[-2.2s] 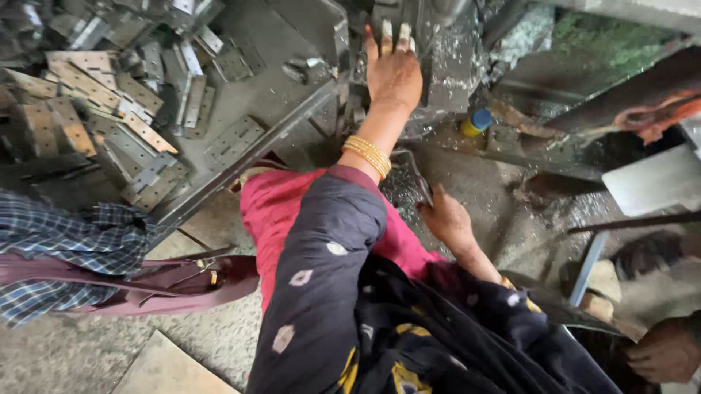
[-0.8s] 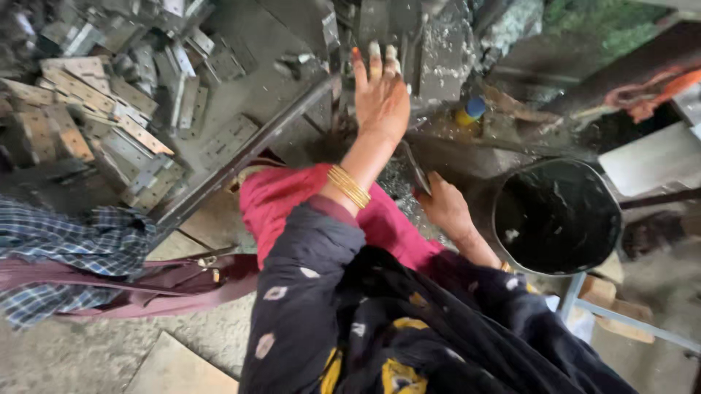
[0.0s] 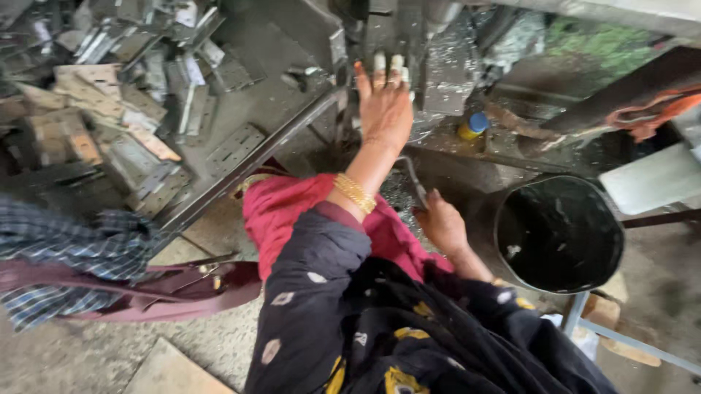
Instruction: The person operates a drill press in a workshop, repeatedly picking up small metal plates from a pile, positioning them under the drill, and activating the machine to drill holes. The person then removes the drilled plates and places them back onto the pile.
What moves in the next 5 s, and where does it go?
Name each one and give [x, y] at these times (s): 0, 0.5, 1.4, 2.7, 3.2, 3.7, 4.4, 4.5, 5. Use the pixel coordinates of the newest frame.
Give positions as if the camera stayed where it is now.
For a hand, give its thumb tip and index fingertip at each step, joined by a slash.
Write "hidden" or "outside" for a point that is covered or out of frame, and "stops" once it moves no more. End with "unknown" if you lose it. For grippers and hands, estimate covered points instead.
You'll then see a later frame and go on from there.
grey steel hinge: [234, 150] [234, 150] [230, 157] [243, 151] [395, 106] [390, 77] [398, 54] [396, 49] [404, 56]
left hand: [410, 91]/[403, 69] [401, 85]/[399, 68] [235, 150]/[217, 132] [252, 135]/[242, 123] [409, 127]/[399, 94] [399, 101]/[396, 73] [402, 78]/[398, 52] [402, 78]/[402, 53] [404, 82]/[406, 62]
right hand: [412, 205]/[430, 194] [413, 206]/[432, 197] [415, 206]/[426, 197] [413, 208]/[429, 199] [414, 195]/[432, 179] [413, 207]/[429, 197] [418, 196]/[433, 182] stops

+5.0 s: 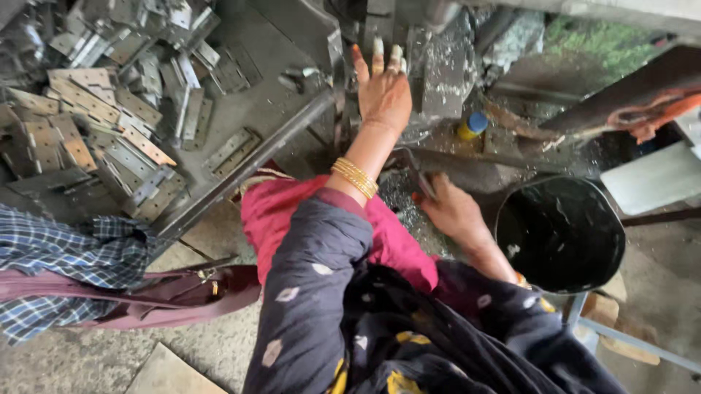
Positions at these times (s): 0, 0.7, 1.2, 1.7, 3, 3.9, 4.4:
bent metal drill press lever: [417, 172] [419, 156] [416, 157] [414, 176] [414, 168] [416, 181] [406, 173]
grey steel hinge: [403, 50] [400, 82] [405, 48] [402, 38] [399, 35] [403, 38] [375, 31]
left hand: [402, 77]/[403, 56] [405, 113]/[400, 88] [420, 94]/[404, 71] [406, 84]/[396, 61] [399, 84]/[397, 69] [395, 73]/[397, 52] [389, 64]/[389, 37]
right hand: [419, 194]/[432, 177] [433, 172]/[446, 140] [423, 176]/[438, 154] [416, 199]/[430, 188] [413, 191]/[428, 189] [411, 203]/[427, 193] [410, 207]/[426, 193]

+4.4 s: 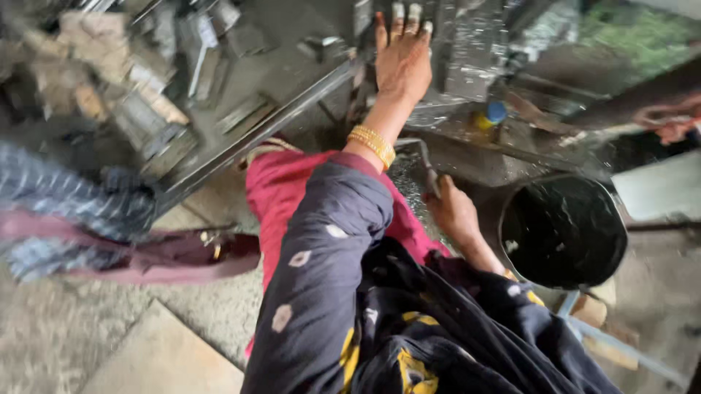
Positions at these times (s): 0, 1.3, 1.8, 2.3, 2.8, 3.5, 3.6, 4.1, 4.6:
bent metal drill press lever: [427, 166] [433, 155] [431, 174] [432, 174] [431, 169] [442, 148] [444, 145] [448, 148] [434, 174]
grey steel hinge: [245, 114] [426, 59] [437, 53] [439, 44] [438, 31] [436, 76] [444, 73] [454, 40] [448, 38]
left hand: [429, 53]/[432, 24] [418, 79]/[428, 49] [432, 82]/[426, 59] [439, 75]/[438, 55] [433, 68]/[435, 48] [433, 106]/[435, 85] [441, 107]/[437, 87] [444, 106]/[428, 77] [442, 89]/[434, 62]
right hand: [427, 201]/[444, 189] [431, 183]/[450, 156] [427, 196]/[442, 189] [432, 200]/[447, 190] [425, 198]/[443, 190] [460, 159]/[482, 132] [460, 154]/[480, 125] [462, 158]/[477, 130] [429, 196]/[447, 193]

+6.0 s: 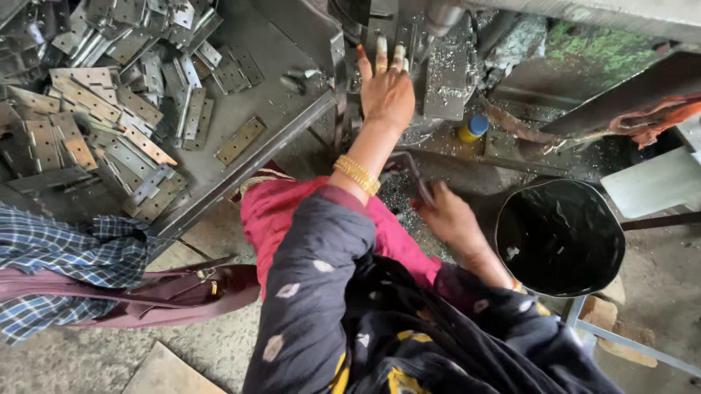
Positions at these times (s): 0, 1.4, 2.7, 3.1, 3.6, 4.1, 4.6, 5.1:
bent metal drill press lever: [417, 177] [411, 167] [419, 169] [418, 174] [416, 172] [414, 196] [418, 180] [414, 162]
brass-tinted steel hinge: [240, 140] [236, 126] [398, 85] [397, 78] [402, 60] [399, 57] [409, 33] [405, 71]
left hand: [399, 85]/[398, 80] [243, 128]/[244, 130] [406, 119]/[391, 97] [411, 114]/[394, 90] [407, 100]/[398, 75] [400, 80]/[398, 54] [404, 60]/[403, 35] [405, 106]/[406, 85]
right hand: [415, 200]/[432, 189] [433, 169]/[445, 143] [422, 184]/[437, 157] [423, 199]/[439, 178] [421, 207]/[436, 195] [412, 219]/[426, 204] [411, 211]/[426, 198] [428, 171]/[446, 142]

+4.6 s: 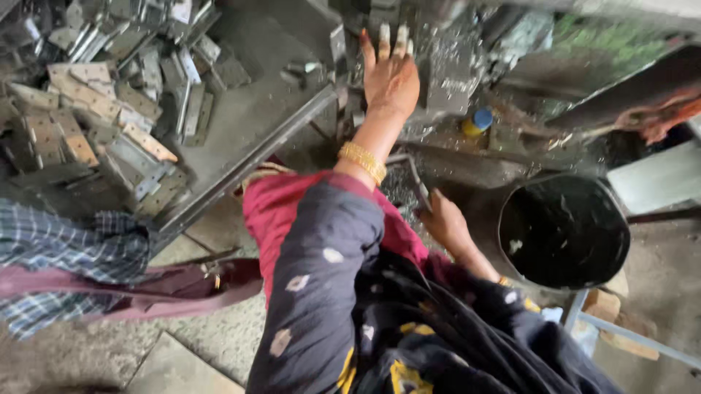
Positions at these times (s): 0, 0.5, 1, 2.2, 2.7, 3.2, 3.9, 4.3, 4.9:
bent metal drill press lever: [417, 182] [413, 164] [416, 162] [412, 194] [414, 186] [411, 187] [408, 179] stops
brass-tinted steel hinge: [407, 38] [403, 74] [407, 67] [399, 60] [405, 51] [400, 53] hidden hidden hidden
grey steel hinge: [228, 71] [228, 71] [228, 71] [228, 71] [228, 71] [228, 71] [226, 83] [227, 90] [222, 110]
grey steel hinge: [246, 75] [246, 75] [246, 75] [246, 75] [246, 75] [246, 75] [234, 88] [229, 93] [221, 113]
left hand: [403, 64]/[402, 40] [404, 109]/[405, 89] [410, 124]/[395, 102] [405, 100]/[398, 77] [402, 94]/[399, 68] [397, 93]/[394, 76] [267, 87]/[247, 81] [251, 110]/[245, 99] [252, 126]/[236, 128]
right hand: [411, 212]/[426, 199] [427, 172]/[444, 144] [427, 171]/[440, 147] [411, 209]/[424, 199] [413, 212]/[427, 198] [412, 211]/[428, 198] [419, 223]/[430, 203] [419, 219]/[432, 204] [409, 206]/[429, 189]

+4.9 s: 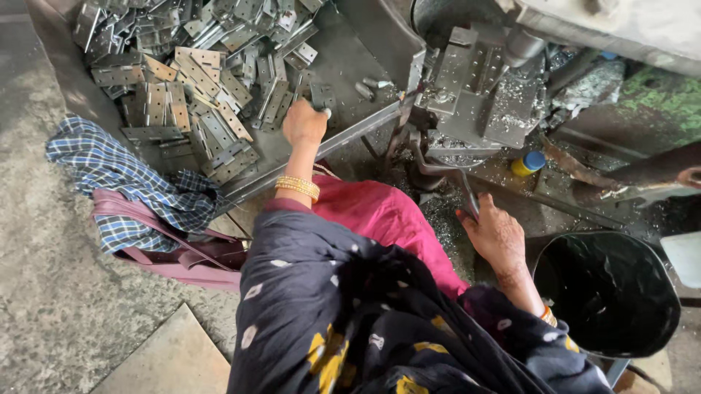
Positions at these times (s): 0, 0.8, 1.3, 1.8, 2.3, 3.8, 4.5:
grey steel hinge: [303, 90] [475, 103] [479, 96] [484, 90] [487, 78] [485, 74] [472, 98]
left hand: [326, 109]/[311, 109] [473, 137]/[468, 108] [478, 132]/[467, 111] [476, 124]/[472, 100] [472, 118]/[474, 101] [473, 98]/[478, 80] [453, 138]/[462, 121]
right hand: [458, 214]/[482, 203] [460, 211]/[485, 199] [461, 218]/[485, 206] [467, 211]/[484, 203] [463, 218]/[475, 216] [465, 224]/[477, 215] [483, 188]/[502, 162]

